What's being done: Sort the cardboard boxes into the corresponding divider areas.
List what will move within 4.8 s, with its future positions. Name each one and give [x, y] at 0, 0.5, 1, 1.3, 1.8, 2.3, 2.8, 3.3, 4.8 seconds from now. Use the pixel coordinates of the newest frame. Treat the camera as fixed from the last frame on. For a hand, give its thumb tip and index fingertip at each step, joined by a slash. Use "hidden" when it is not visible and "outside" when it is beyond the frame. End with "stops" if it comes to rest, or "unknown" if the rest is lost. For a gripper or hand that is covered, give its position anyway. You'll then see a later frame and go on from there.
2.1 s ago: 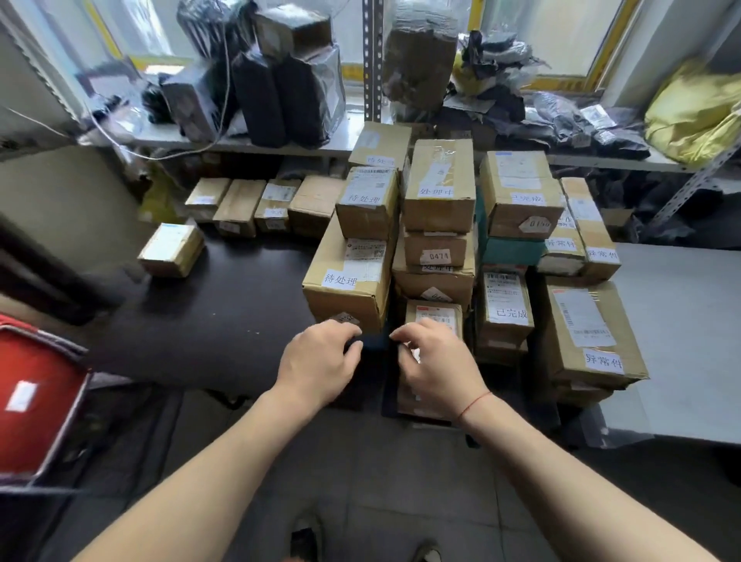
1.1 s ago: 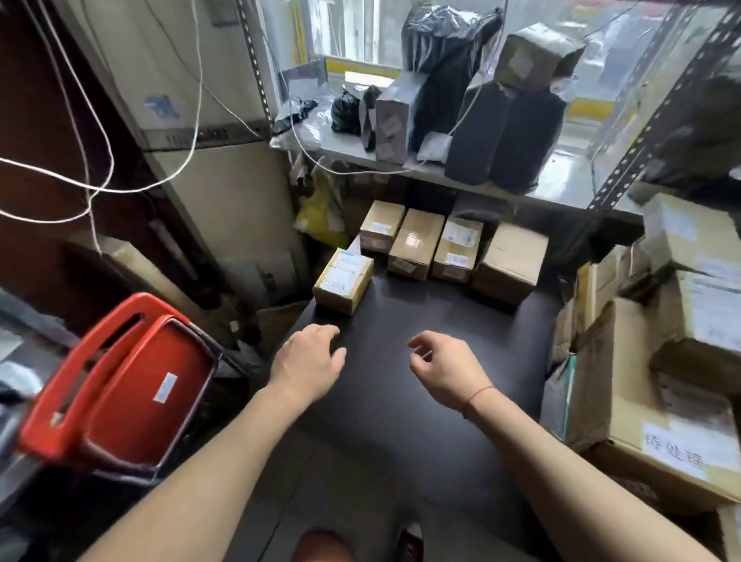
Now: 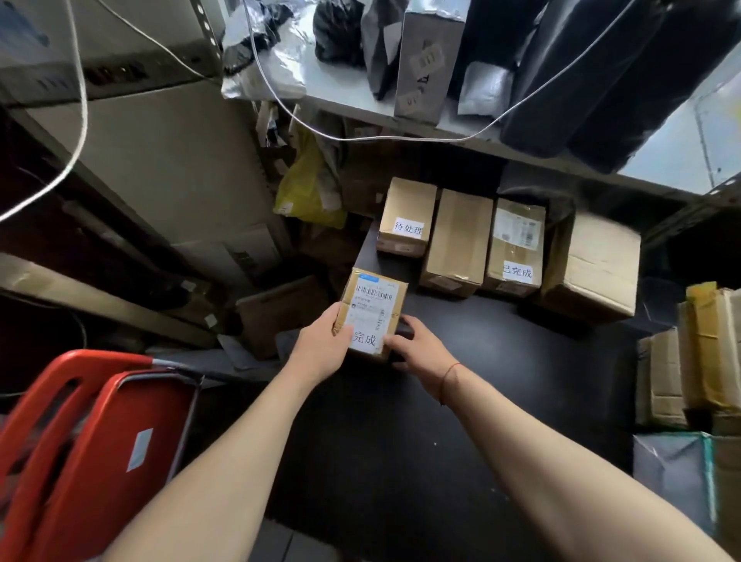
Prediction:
small cardboard box with blue-striped 已完成 label: [370, 313] [392, 327] [455, 349] [523, 383] outside outside outside outside outside
left hand: [347, 323]/[356, 308] [366, 336]/[374, 319] [425, 363]/[425, 334] [510, 415]/[498, 371] outside/[722, 500] unknown
right hand: [383, 337]/[396, 314] [407, 351]/[419, 329] [484, 384]/[494, 360] [572, 426]/[569, 395] outside outside unknown

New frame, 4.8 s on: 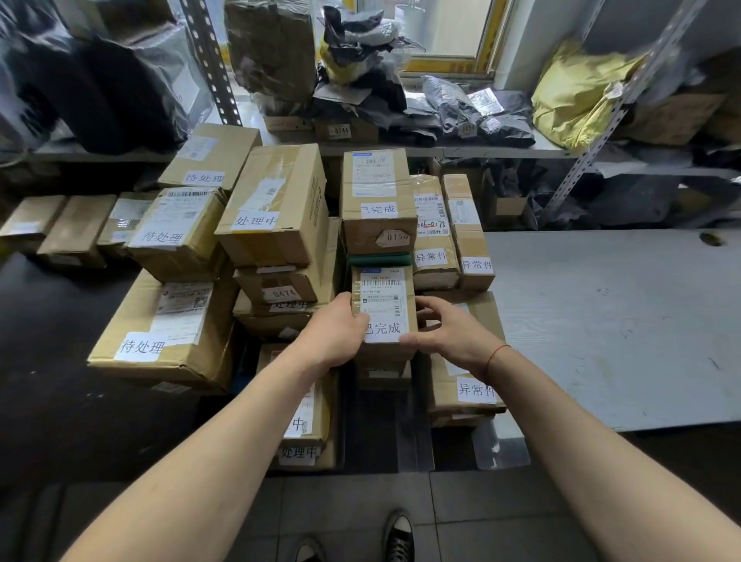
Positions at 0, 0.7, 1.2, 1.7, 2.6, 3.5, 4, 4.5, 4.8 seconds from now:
creased cardboard box with yellow tape, labeled 异常件: [164, 217] [164, 217] [164, 217] [164, 217] [164, 208] [181, 205] [138, 204] [140, 221] [139, 222]
left hand: [365, 308]/[361, 300] [287, 352]/[291, 337] [73, 331]/[82, 311] outside [94, 228]/[102, 216] [100, 219]/[115, 201] [53, 187]/[89, 202] [66, 206]/[80, 205] [62, 205]/[82, 207]
right hand: [398, 338]/[410, 298] [330, 346]/[328, 338] [106, 327]/[111, 310] [15, 283]/[34, 259] [109, 225]/[127, 223] [115, 202]/[170, 196] [122, 202]/[117, 214] [121, 221]/[128, 210] [119, 222]/[124, 212]

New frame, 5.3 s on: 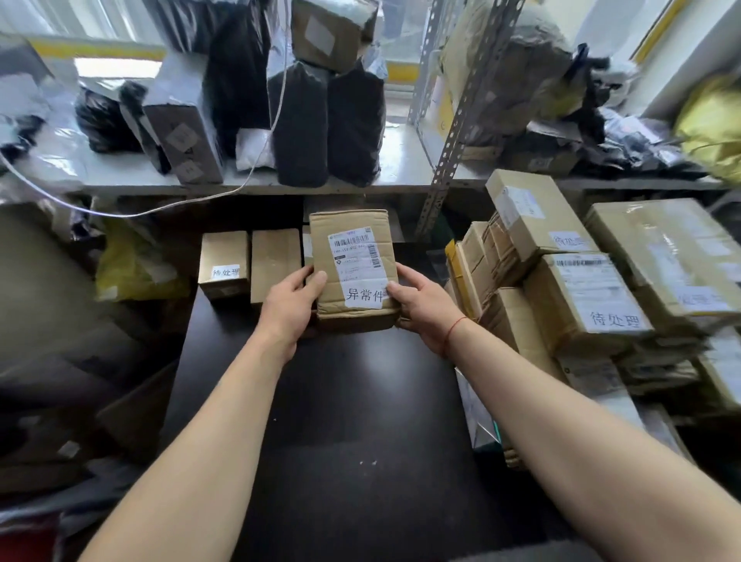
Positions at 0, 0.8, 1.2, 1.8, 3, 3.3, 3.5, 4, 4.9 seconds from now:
creased cardboard box with yellow tape, labeled 异常件: [353, 268] [497, 364] outside outside outside outside stops
left hand: [325, 275]/[314, 269] [521, 452]/[477, 389] outside outside outside outside outside outside [411, 390]/[396, 372]
right hand: [389, 285]/[388, 265] [611, 436]/[586, 373] outside outside outside outside outside outside [481, 362]/[467, 353]

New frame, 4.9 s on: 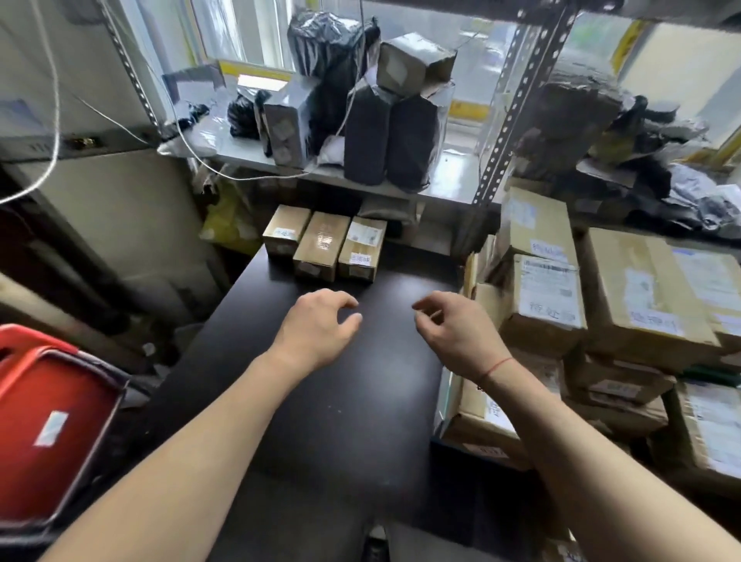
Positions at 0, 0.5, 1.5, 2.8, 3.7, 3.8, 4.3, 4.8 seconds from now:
taped oblong cardboard box labeled 已完成: [361, 248] [361, 248] [365, 259] [359, 239] [385, 327] [403, 349] [580, 433] outside
left hand: [357, 314]/[354, 303] [320, 263]/[318, 255] [347, 281]/[350, 265] [324, 234]/[330, 212] [364, 344]/[357, 281] [381, 370]/[377, 294] [630, 527]/[591, 379] outside
right hand: [417, 309]/[413, 304] [362, 266]/[365, 261] [363, 280]/[371, 269] [367, 245]/[371, 239] [426, 368]/[426, 328] [443, 403]/[450, 346] [688, 554]/[677, 444] outside

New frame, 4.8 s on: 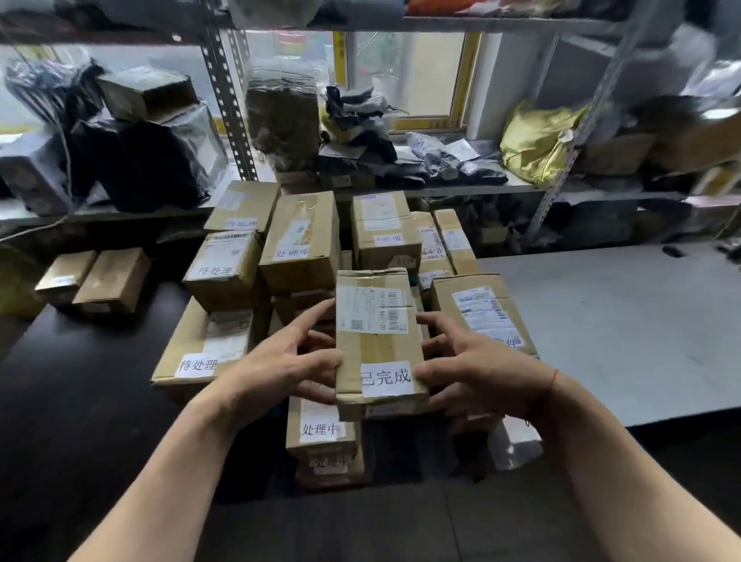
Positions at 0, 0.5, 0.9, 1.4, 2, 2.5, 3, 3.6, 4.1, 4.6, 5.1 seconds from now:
taped oblong cardboard box labeled 已完成: [379, 342] [402, 308] [405, 310] [405, 314] stops
left hand: [344, 357]/[343, 296] [373, 312]/[376, 276] [379, 318]/[379, 278] [381, 324]/[370, 278] [337, 320]/[342, 300] [151, 362]/[163, 337] [28, 351]/[39, 329] [14, 315]/[18, 300] [61, 304]/[62, 295] [63, 323]/[73, 298] [50, 284]/[74, 290]
right hand: [414, 376]/[406, 320] [433, 329]/[411, 291] [435, 333]/[414, 296] [434, 333]/[418, 298] [389, 303]/[380, 294] [221, 339]/[219, 330] [93, 326]/[98, 310] [75, 300]/[88, 293] [82, 298]/[97, 278] [60, 290]/[114, 275] [93, 282]/[95, 293]

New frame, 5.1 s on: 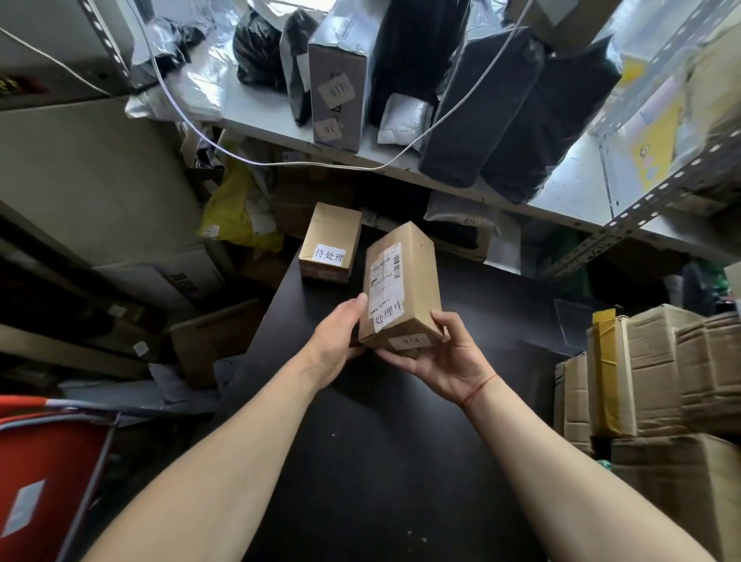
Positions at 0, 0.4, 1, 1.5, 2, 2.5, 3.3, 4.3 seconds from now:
long cardboard box with red-marked 处理中 label: [401, 287] [396, 297] [401, 323] [452, 362] [491, 531] outside outside outside
left hand: [366, 297]/[375, 300] [374, 302]/[364, 281] [373, 316]/[376, 283] [425, 382]/[429, 332] outside outside outside outside
right hand: [424, 315]/[399, 314] [422, 321]/[409, 313] [427, 356]/[437, 325] [525, 445]/[516, 395] outside outside outside outside

